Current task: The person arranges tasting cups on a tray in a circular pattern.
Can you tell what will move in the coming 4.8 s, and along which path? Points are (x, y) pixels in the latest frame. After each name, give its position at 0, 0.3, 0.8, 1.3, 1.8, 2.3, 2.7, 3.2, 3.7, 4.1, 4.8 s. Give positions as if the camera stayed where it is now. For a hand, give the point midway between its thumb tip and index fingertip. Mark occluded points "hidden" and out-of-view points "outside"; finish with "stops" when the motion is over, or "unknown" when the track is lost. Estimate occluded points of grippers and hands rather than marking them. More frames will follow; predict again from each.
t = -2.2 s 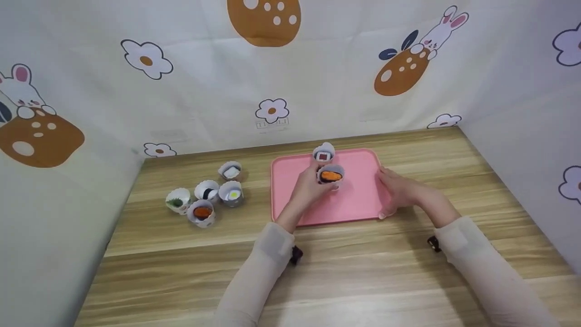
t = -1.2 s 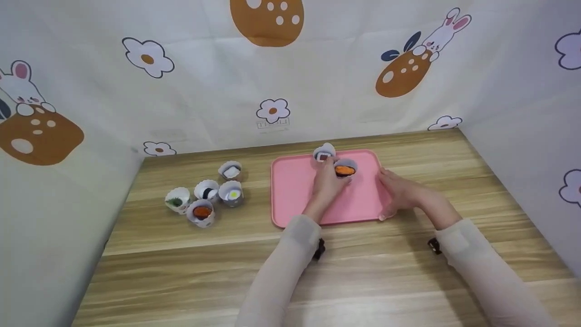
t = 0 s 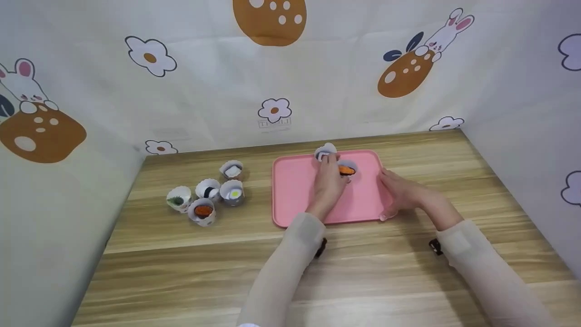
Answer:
left hand: (340, 169) (339, 167) (339, 166) (336, 166) (331, 166) (329, 171) (325, 174) (321, 179) (307, 180) (296, 181) (278, 177)

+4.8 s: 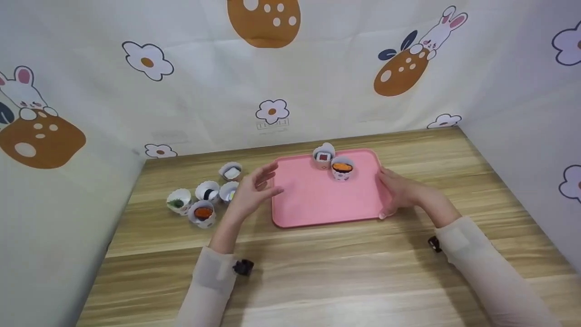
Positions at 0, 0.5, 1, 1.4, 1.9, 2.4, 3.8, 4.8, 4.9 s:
left hand: (277, 177) (262, 175) (244, 174) (225, 175) (198, 179) (178, 181) (171, 198) stops

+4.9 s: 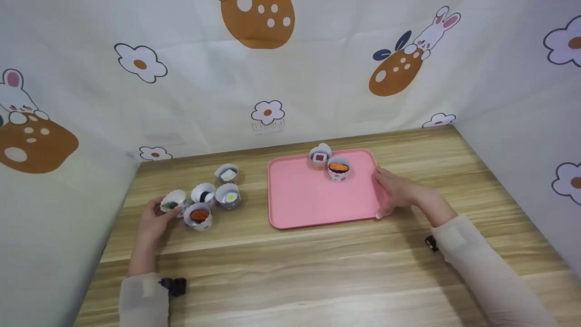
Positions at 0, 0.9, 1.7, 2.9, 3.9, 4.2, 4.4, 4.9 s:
paper cup with green-topped sushi: (173, 203) (170, 194) (180, 183) (228, 179) (259, 183) (269, 184) (276, 185) (290, 185)
left hand: (168, 205) (164, 197) (175, 185) (224, 182) (254, 185) (264, 186) (271, 187) (287, 188)

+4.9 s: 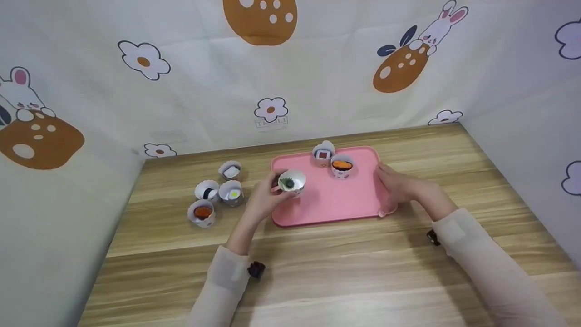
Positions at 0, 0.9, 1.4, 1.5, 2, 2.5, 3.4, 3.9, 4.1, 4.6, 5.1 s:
paper cup with green-topped sushi: (292, 183) (311, 185) (322, 186) (325, 186) (336, 186) (342, 186) (347, 182) stops
left hand: (289, 185) (308, 187) (320, 188) (322, 188) (333, 187) (341, 187) (340, 185) (339, 185) (338, 186) (329, 187) (322, 187)

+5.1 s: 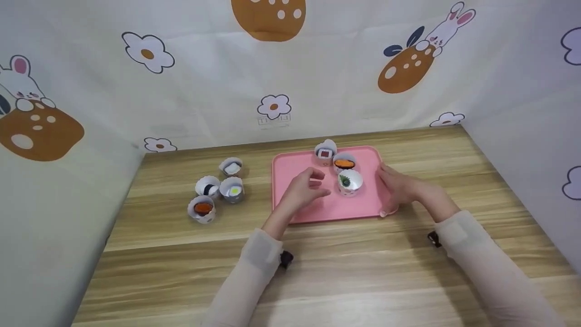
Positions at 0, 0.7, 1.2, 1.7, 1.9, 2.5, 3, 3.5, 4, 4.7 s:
left hand: (324, 186) (317, 186) (306, 190) (288, 191) (278, 191) (244, 188) (219, 188) (199, 194) (196, 205) (198, 212)

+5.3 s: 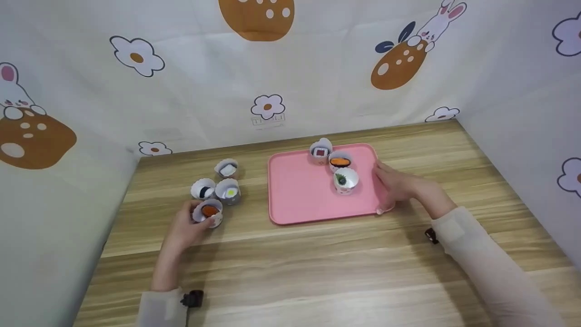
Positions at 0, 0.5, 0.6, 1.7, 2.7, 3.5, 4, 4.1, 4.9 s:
paper cup with red roe sushi: (208, 213) (225, 209) (229, 208) (271, 202) (310, 199) (325, 196) (330, 195) stops
left hand: (204, 214) (221, 211) (224, 210) (272, 203) (311, 202) (326, 200) (331, 199) stops

